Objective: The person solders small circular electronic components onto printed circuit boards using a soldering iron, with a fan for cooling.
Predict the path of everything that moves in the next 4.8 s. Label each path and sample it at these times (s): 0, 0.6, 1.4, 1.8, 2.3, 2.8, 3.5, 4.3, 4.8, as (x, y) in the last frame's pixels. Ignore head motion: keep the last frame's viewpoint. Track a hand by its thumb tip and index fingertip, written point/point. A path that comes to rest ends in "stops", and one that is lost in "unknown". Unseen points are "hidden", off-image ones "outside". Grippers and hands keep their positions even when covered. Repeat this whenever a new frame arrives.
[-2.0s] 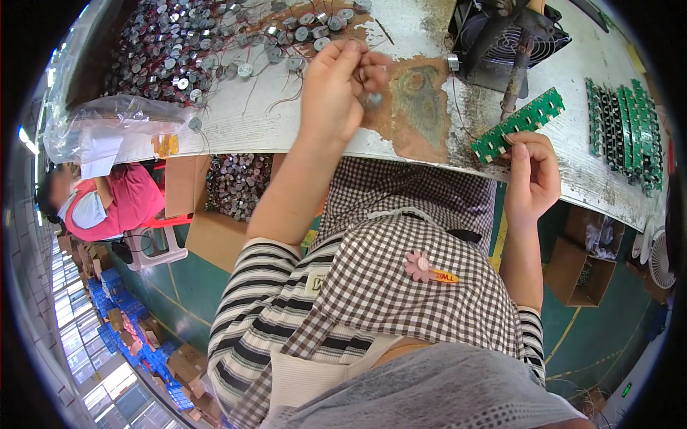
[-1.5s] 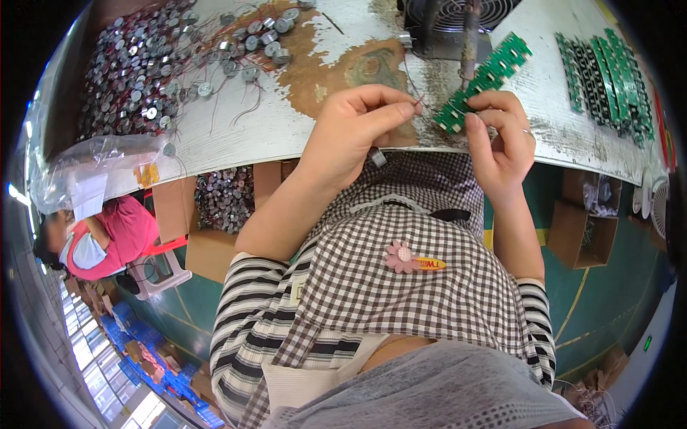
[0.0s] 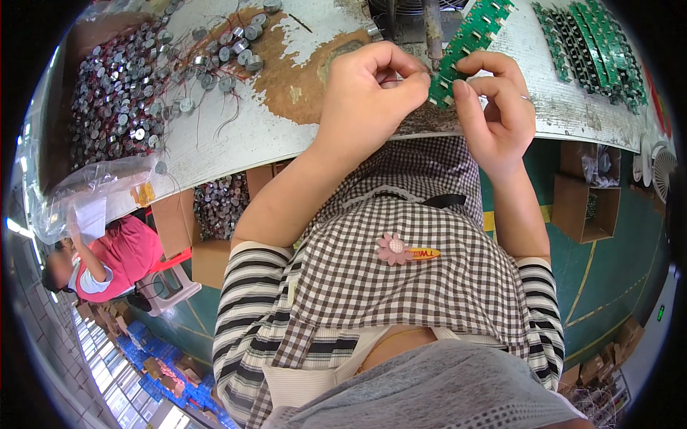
green circuit board strip: (470, 47) (468, 54) (462, 60) (471, 80) (457, 82) (445, 80) (456, 68) (457, 61) (454, 76)
left hand: (426, 81)/(420, 78) (424, 89)/(419, 87) (424, 89)/(417, 85) (428, 102)/(422, 93) (242, 28)/(236, 27) (389, 91)/(390, 92) (425, 92)/(419, 87) (426, 82)/(420, 81) (426, 92)/(421, 91)
right hand: (456, 86)/(469, 89) (456, 88)/(466, 92) (451, 94)/(461, 98) (485, 93)/(483, 95) (474, 87)/(471, 90) (451, 97)/(457, 97) (451, 90)/(461, 91) (453, 84)/(463, 85) (457, 97)/(464, 98)

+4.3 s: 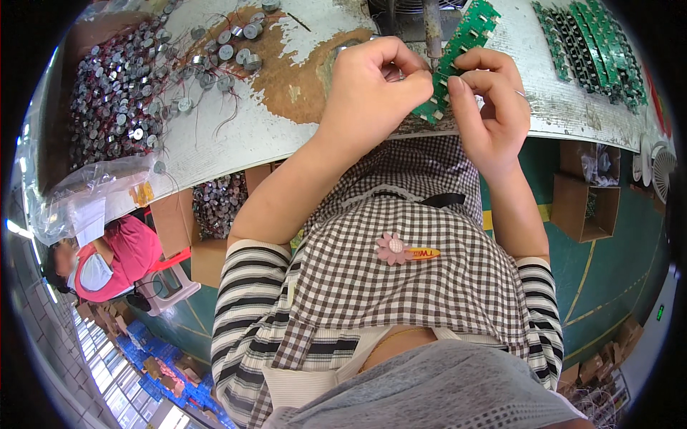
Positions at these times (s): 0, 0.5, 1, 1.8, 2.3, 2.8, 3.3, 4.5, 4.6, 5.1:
green circuit board strip: (456, 60) (453, 74) (450, 72) (446, 86) (438, 85) (445, 80) (445, 87) (442, 99) (440, 98) (435, 98)
left hand: (425, 81)/(419, 80) (426, 91)/(420, 89) (425, 89)/(419, 88) outside (408, 101)/(403, 99) (420, 88)/(418, 90) (421, 96)/(419, 97) (308, 6)/(299, 2) outside/(256, 4) (253, 12)/(256, 18)
right hand: (453, 82)/(463, 84) (456, 96)/(463, 96) (450, 94)/(460, 94) (472, 85)/(470, 86) (448, 94)/(453, 95) (450, 86)/(459, 85) (452, 98)/(462, 97) (480, 81)/(479, 84) (477, 81)/(476, 84) (468, 85)/(469, 87)

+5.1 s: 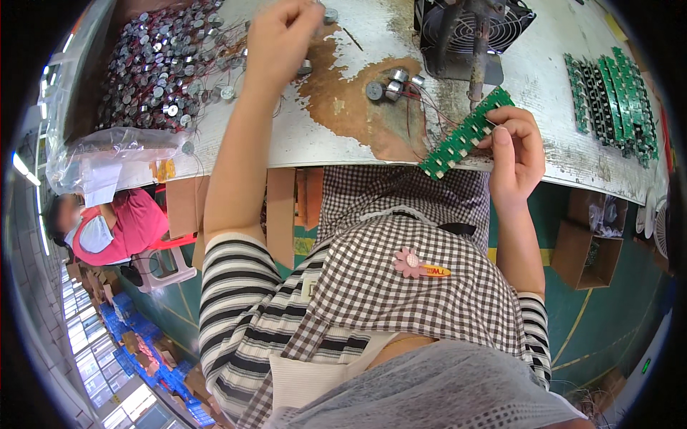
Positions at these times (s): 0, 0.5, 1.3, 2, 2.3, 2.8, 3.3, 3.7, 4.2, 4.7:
green circuit board strip: (466, 134) (458, 136) (468, 132) (467, 137) (468, 136) (460, 147) (461, 142) (451, 150) (449, 149) (458, 143)
left hand: (315, 20)/(316, 26) (444, 123)/(441, 123) (461, 115)/(453, 117) (459, 121)/(453, 120) (459, 124)/(454, 126) (338, 7)/(309, 11) outside (422, 110)/(422, 112) (446, 122)/(442, 123) (459, 112)/(452, 117)
right hand: (496, 127)/(497, 129) (473, 132)/(481, 133) (482, 126)/(490, 126) (479, 124)/(486, 125) (479, 126)/(486, 127) (500, 120)/(499, 124) (502, 121)/(500, 121) (495, 128)/(496, 131) (477, 136)/(481, 135) (478, 131)/(484, 130)

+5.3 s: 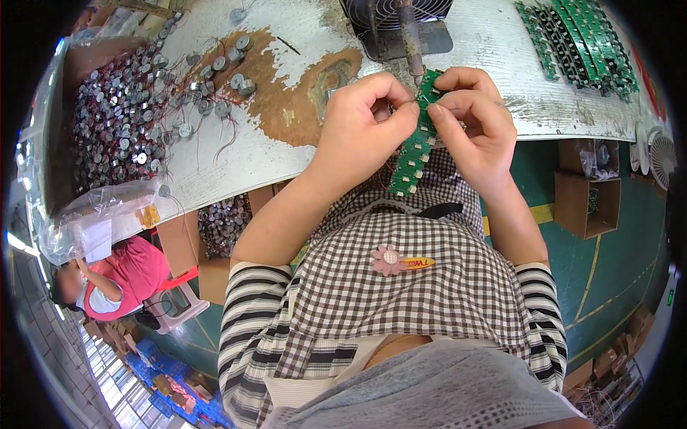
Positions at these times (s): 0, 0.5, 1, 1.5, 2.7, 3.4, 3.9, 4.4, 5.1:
green circuit board strip: (418, 133) (419, 134) (423, 133) (424, 134) (406, 146) (412, 147) (408, 140) (405, 149) (406, 148)
left hand: (414, 109)/(404, 111) (414, 109)/(407, 112) outside/(245, 1) (239, 10)/(237, 12) (406, 107)/(399, 105) (409, 105)/(404, 105) (408, 95)/(402, 96) (411, 105)/(404, 104) (411, 103)/(404, 99)
right hand: (435, 111)/(441, 111) (437, 107)/(440, 105) (455, 95)/(457, 96) (452, 93)/(455, 97) (433, 118)/(438, 116) (437, 116)/(445, 116) (433, 105)/(439, 101) (430, 110)/(437, 107) (431, 108)/(438, 107)

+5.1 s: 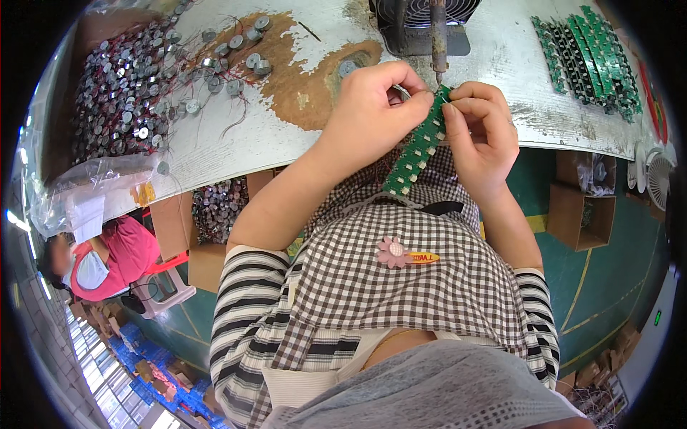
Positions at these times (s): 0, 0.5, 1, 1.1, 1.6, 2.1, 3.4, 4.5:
green circuit board strip: (420, 143) (412, 147) (422, 143) (424, 144) (419, 146) (417, 143) (421, 137) (357, 126)
left hand: (428, 100)/(422, 95) (415, 107)/(413, 88) (430, 90)/(426, 87) (431, 96)/(427, 93) (423, 97)/(418, 93) (427, 96)/(420, 91) (369, 120)/(383, 92) (319, 97)/(341, 103)
right hand: (447, 107)/(455, 106) (443, 114)/(451, 112) (447, 97)/(457, 95) (450, 101)/(459, 98) (447, 109)/(456, 106) (446, 107)/(454, 104) (455, 101)/(461, 101) (372, 103)/(368, 95)

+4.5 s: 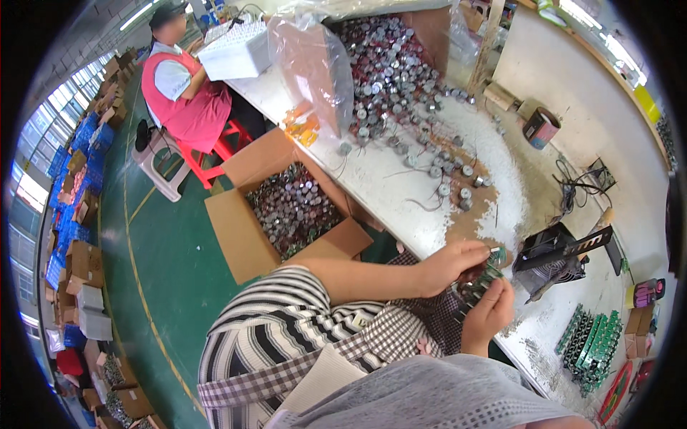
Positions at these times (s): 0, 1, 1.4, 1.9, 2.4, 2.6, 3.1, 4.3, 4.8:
green circuit board strip: (481, 281) (484, 274) (495, 261) (494, 258) (485, 256) (454, 252) hidden hidden hidden
green circuit board strip: (569, 329) (569, 329) (569, 329) (569, 329) (569, 329) (569, 329) (569, 329) (547, 325) (511, 318)
left hand: (487, 253)/(489, 266) (492, 249)/(497, 261) (488, 259)/(497, 263) (489, 255)/(492, 269) (480, 265)/(482, 279) (441, 268)/(441, 254) (282, 180)/(281, 183) (491, 335)/(484, 345) (491, 325)/(482, 329)
right hand: (498, 279)/(495, 274) (493, 283)/(489, 279) (499, 277)/(499, 274) (498, 281)/(488, 280) (496, 285)/(487, 281) (483, 282)/(479, 275) (466, 288)/(469, 273) (527, 346)/(533, 346) (502, 344)/(499, 343)

